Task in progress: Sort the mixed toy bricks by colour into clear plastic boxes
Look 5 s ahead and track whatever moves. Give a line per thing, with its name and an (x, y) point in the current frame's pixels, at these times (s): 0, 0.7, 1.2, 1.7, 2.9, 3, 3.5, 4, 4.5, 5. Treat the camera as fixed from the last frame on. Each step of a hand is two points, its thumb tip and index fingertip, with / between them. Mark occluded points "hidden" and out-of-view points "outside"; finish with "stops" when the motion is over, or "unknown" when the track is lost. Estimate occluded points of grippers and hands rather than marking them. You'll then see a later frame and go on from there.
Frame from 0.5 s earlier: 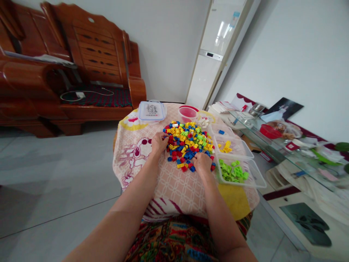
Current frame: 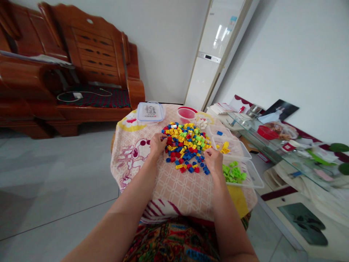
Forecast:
small yellow brick: hidden hidden hidden hidden (170, 148) (170, 148) (187, 145) hidden hidden hidden
small yellow brick: hidden hidden (182, 151) (192, 148) hidden hidden hidden hidden hidden hidden
right hand: (206, 152)/(203, 154) (196, 152)/(193, 153) (180, 153)/(183, 149) (192, 150)/(194, 146) (168, 149)/(171, 148) (169, 150)/(171, 149) (187, 147)/(188, 144) (215, 147)/(214, 142) (179, 151)/(177, 149) (174, 149)/(173, 146)

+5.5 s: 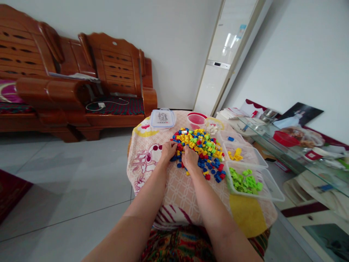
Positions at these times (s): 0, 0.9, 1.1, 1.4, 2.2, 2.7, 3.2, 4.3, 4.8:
small yellow brick: hidden hidden hidden hidden hidden (184, 154) (197, 149) hidden hidden
small yellow brick: hidden hidden hidden hidden hidden hidden hidden (183, 151) (216, 149)
right hand: (184, 152)/(184, 150) (232, 149)/(232, 149) (223, 149)/(222, 148) (190, 153)/(188, 155) (184, 155)/(186, 153) (183, 156)/(186, 156) (198, 152)/(197, 152) (184, 153)/(184, 152) (216, 150)/(216, 149)

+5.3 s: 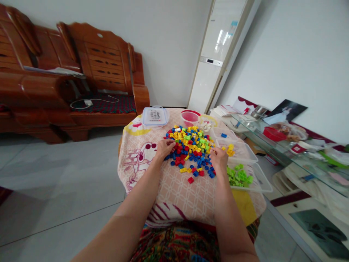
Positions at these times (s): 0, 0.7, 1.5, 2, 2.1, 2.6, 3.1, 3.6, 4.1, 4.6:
long yellow brick: (183, 170) (183, 170) (183, 170) (183, 170) (183, 170) (183, 170) (183, 170) (183, 170) (183, 169) (221, 147)
narrow yellow brick: (187, 157) (187, 157) (187, 157) (187, 157) (187, 157) (200, 150) hidden hidden hidden hidden
right hand: (212, 151)/(209, 150) (200, 167)/(197, 169) (203, 164)/(200, 163) (191, 159)/(189, 160) (187, 159)/(188, 159) (200, 151)/(199, 151) (207, 153)/(203, 153) (182, 171)/(183, 170) (184, 171)/(183, 169) (221, 150)/(220, 148)

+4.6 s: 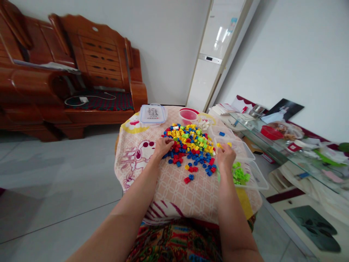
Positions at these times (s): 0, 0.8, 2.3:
left hand: (173, 142)/(174, 142) (173, 143)/(175, 142) (171, 147)/(167, 141)
right hand: (219, 148)/(218, 146) (187, 168)/(186, 169) (200, 190)/(209, 175)

